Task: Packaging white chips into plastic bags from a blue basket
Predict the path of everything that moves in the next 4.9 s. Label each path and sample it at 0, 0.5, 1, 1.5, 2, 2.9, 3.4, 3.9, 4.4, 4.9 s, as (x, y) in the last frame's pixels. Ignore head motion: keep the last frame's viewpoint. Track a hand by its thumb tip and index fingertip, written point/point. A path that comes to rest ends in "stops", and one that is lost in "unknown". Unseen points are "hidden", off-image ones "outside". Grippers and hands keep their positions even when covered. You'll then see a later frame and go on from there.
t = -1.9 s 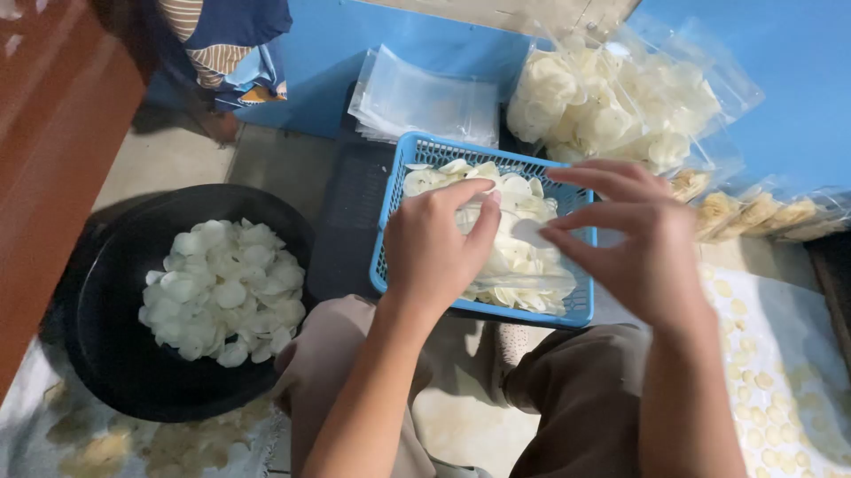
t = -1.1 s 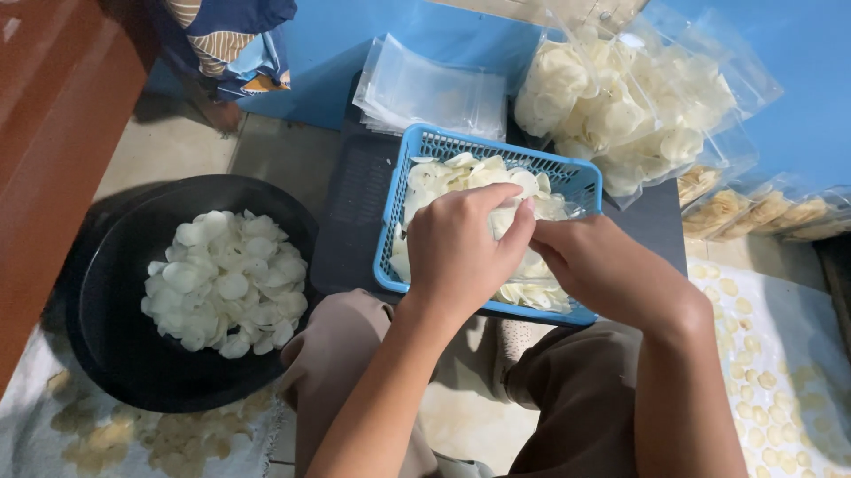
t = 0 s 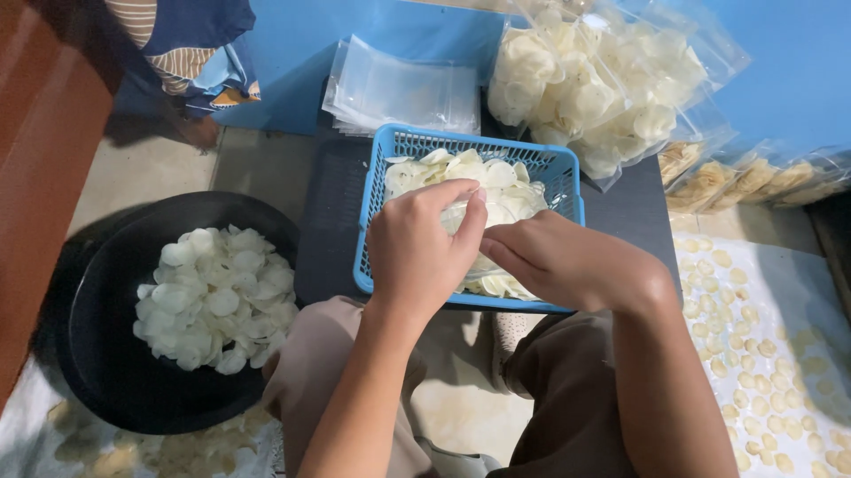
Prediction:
clear zip bag of chips: (481, 250) (484, 245) (493, 238) (492, 237) (496, 243) (490, 247) (486, 256) (484, 250) (497, 239) (505, 236)
right hand: (486, 241)/(522, 272) (488, 228)/(494, 259) (510, 213)/(509, 187) (510, 222)/(496, 204) (550, 168)/(560, 136) (506, 235)/(493, 223) (480, 252)/(493, 256) (511, 228)/(480, 221) (517, 221)/(513, 193) (536, 185)/(531, 182)

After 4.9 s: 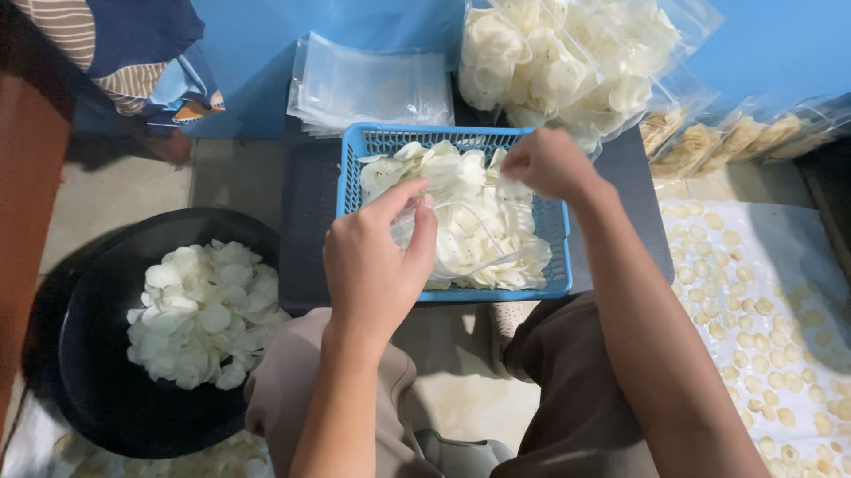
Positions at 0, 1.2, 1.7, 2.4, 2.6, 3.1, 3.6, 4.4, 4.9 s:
clear zip bag of chips: (468, 236) (454, 243) (446, 252) (453, 240) (452, 239) (456, 245) (447, 251) (440, 247) (461, 241)
left hand: (425, 206)/(429, 185) (435, 206)/(432, 184) (428, 202)/(434, 184) (413, 209)/(420, 186) (415, 211)/(418, 186) (413, 214)/(409, 189) (423, 211)/(426, 184) stops
right hand: (508, 173)/(504, 170) (456, 256)/(470, 267) (447, 234)/(441, 245) (511, 227)/(515, 216) (514, 234)/(512, 210) (523, 198)/(521, 179) (453, 235)/(461, 248) (449, 254)/(437, 264) (520, 148)/(508, 146)

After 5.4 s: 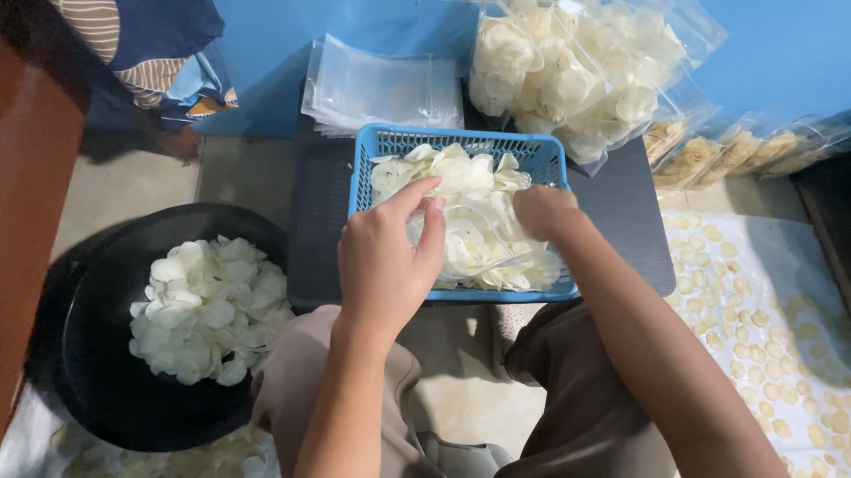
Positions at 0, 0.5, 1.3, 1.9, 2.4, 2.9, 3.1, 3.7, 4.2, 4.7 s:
clear zip bag of chips: (479, 239) (465, 244) (467, 248) (468, 253) (464, 254) (478, 249) (482, 246) (485, 245) (480, 244) (466, 252)
right hand: (535, 223)/(529, 219) (500, 242)/(484, 227) (491, 255)/(473, 244) (466, 252)/(468, 263) (479, 243)/(462, 250) (550, 210)/(513, 205) (553, 140)/(536, 158) (507, 217)/(492, 188) (524, 176)/(534, 147) (443, 215)/(450, 218)

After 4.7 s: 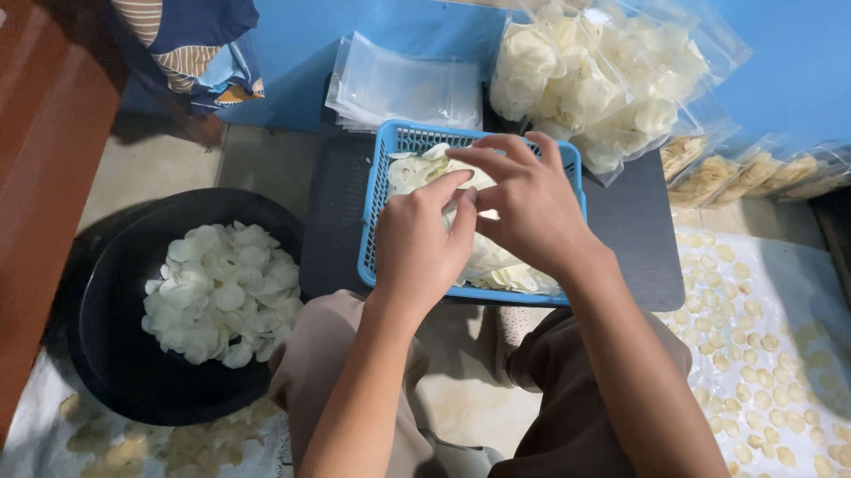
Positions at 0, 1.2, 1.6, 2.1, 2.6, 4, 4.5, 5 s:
clear zip bag of chips: (489, 244) (475, 244) (470, 244) (468, 206) (521, 189) (512, 276) (499, 281) (498, 270)
left hand: (465, 195)/(468, 178) (463, 190)/(463, 170) (459, 191)/(465, 174) (396, 164)/(406, 137) (537, 256)/(508, 202) (482, 334)/(500, 254) (463, 337)/(471, 264) (469, 323)/(469, 255)
right hand: (466, 208)/(473, 211) (467, 310)/(474, 238) (464, 301)/(472, 251) (502, 259)/(565, 84) (557, 246)/(544, 119) (598, 293)/(567, 241) (557, 282)/(539, 256) (608, 247)/(606, 235)

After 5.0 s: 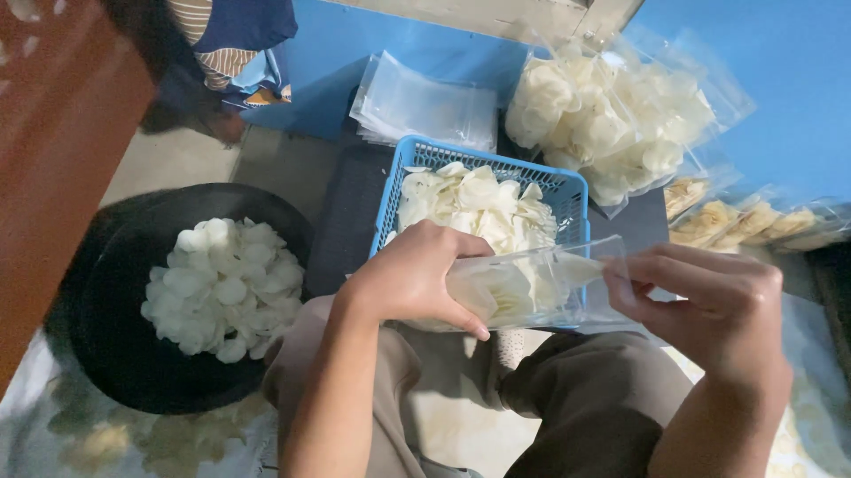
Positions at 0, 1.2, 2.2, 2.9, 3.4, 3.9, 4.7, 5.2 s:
clear zip bag of chips: (508, 289) (512, 294) (508, 291) (492, 208) (501, 188) (514, 198) (533, 233) (553, 267)
round white chip: hidden hidden hidden hidden hidden hidden (651, 243) (545, 257)
left hand: (476, 338)/(481, 272) (473, 336)/(490, 272) (468, 333)/(496, 254) (480, 258)/(468, 182) (491, 246)/(472, 160) (498, 255)/(485, 166) (500, 288)/(506, 205) (522, 317)/(536, 229)
right hand: (618, 278)/(617, 267) (575, 306)/(564, 287) (570, 313)/(539, 276) (699, 172)/(691, 158) (494, 272)/(496, 254) (489, 272)/(493, 260) (654, 246)/(669, 212) (614, 266)/(616, 253)

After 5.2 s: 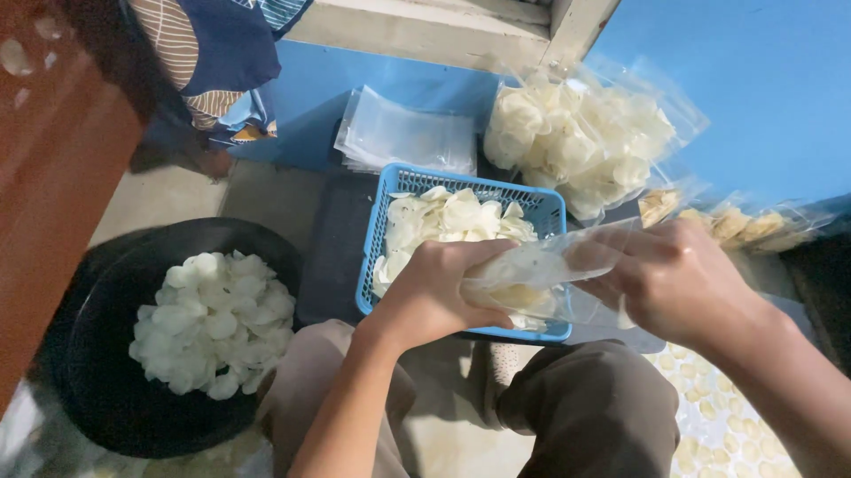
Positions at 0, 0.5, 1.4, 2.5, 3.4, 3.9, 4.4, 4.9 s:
clear zip bag of chips: (529, 279) (535, 285) (544, 291) (519, 269) (463, 246) (463, 260) (469, 267) (470, 272)
left hand: (503, 328)/(511, 245) (509, 336)/(521, 249) (520, 342)/(526, 254) (508, 319)/(503, 242) (494, 268)/(464, 239) (445, 246)/(457, 217) (438, 254)/(458, 219) (465, 260)/(486, 233)
right hand: (585, 275)/(585, 263) (590, 284)/(576, 266) (577, 289)/(543, 264) (601, 263)/(585, 275) (519, 260)/(520, 255) (489, 268)/(475, 242) (514, 259)/(510, 247) (510, 262)/(497, 252)

